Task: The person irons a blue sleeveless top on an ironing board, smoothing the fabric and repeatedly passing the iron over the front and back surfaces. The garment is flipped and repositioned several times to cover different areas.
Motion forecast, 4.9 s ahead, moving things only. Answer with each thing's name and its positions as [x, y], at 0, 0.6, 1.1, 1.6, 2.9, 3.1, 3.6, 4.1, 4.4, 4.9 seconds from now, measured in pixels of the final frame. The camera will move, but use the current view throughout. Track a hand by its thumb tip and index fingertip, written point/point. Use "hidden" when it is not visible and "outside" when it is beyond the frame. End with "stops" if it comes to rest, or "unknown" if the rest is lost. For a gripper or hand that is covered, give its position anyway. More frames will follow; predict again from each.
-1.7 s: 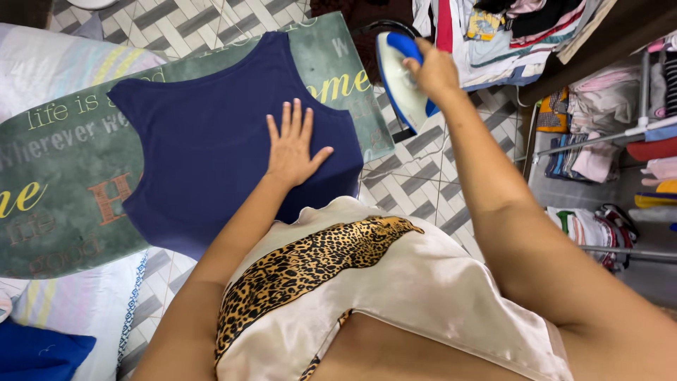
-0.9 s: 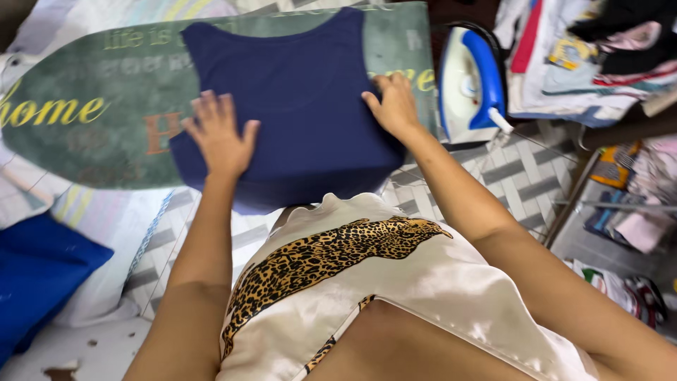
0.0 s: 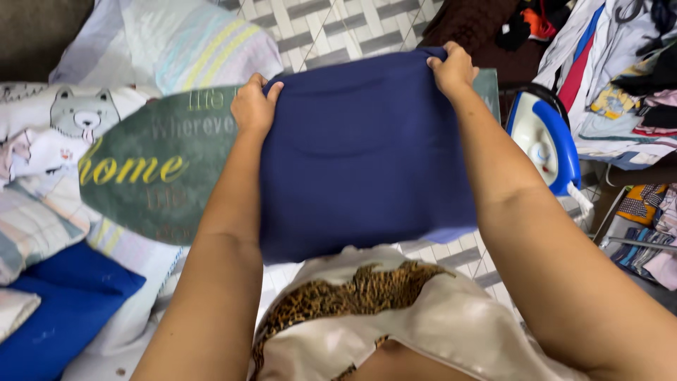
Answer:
blue and white steam iron: [544, 144] [544, 144] [544, 144] [544, 144] [544, 144] [513, 119] [481, 120] [448, 106] [441, 132] [468, 147]
navy blue sleeveless top: [362, 157] [359, 139] [359, 141] [346, 146] [349, 136] stops
left hand: [280, 85]/[263, 88] [255, 85]/[243, 95] [246, 68]/[234, 62] [258, 144]/[240, 133] [392, 171]/[384, 132] [397, 169]/[392, 133] [385, 159]/[376, 122] [382, 159]/[372, 123] stops
right hand: [429, 60]/[443, 49] [464, 69]/[474, 73] [462, 56]/[472, 53] [438, 132]/[458, 117] [496, 115]/[523, 90] [517, 107]/[540, 85] [486, 114]/[502, 80] [445, 90]/[452, 61] [442, 117]/[448, 88] [476, 137]/[480, 107]

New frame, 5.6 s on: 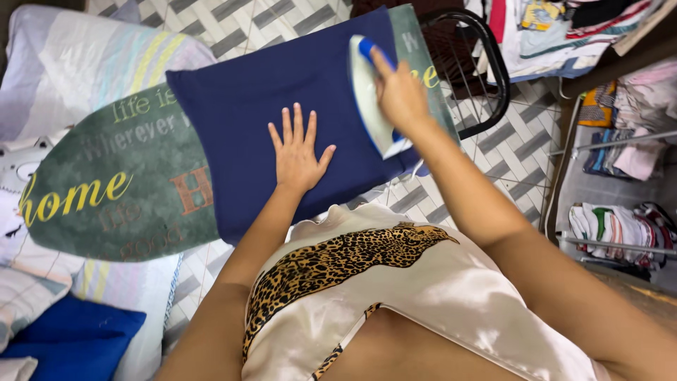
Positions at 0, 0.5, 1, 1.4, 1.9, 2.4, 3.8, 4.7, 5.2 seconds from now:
blue and white steam iron: [379, 97] [395, 110] [362, 80] [334, 116] [298, 110] [279, 106] [205, 118] [217, 114] [207, 103]
navy blue sleeveless top: [291, 122] [291, 122] [291, 122] [291, 122] [293, 125] [294, 124] [288, 126] [318, 116] [324, 119]
left hand: [333, 147]/[312, 112] [335, 148]/[312, 113] [278, 155]/[244, 133] [215, 183]/[208, 193] [208, 179]/[204, 188] [212, 185]/[208, 187] [205, 176]/[205, 187] [185, 72]/[187, 86] [188, 79]/[189, 83]
right hand: [376, 86]/[370, 53] [400, 98]/[398, 64] [368, 56]/[378, 29] [334, 90]/[334, 76] [312, 79]/[312, 70] [278, 81]/[281, 69] [196, 90]/[202, 80] [219, 89]/[224, 77] [209, 73]/[223, 69]

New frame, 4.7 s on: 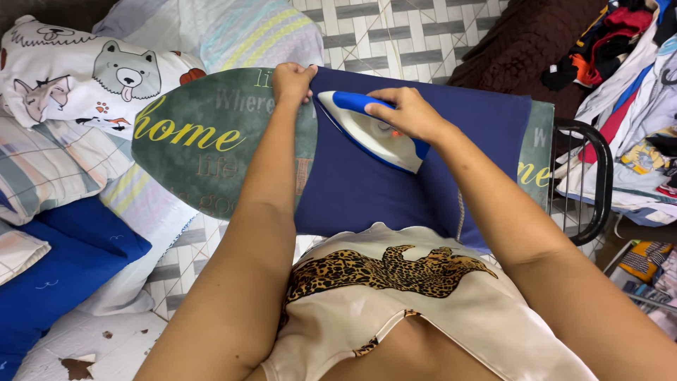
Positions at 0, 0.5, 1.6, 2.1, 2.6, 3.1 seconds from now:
blue and white steam iron: [377, 128] [370, 114] [363, 116] [367, 113] [365, 127] [379, 141]
left hand: [314, 67]/[308, 78] [314, 73]/[312, 77] [318, 106]/[316, 107] [318, 104]/[315, 106] [317, 158]/[309, 159] [311, 167]/[301, 164]
right hand: [366, 102]/[368, 93] [364, 86]/[369, 85] [353, 90]/[363, 83] [358, 86]/[368, 85] [353, 102]/[363, 102] [368, 125]/[370, 112]

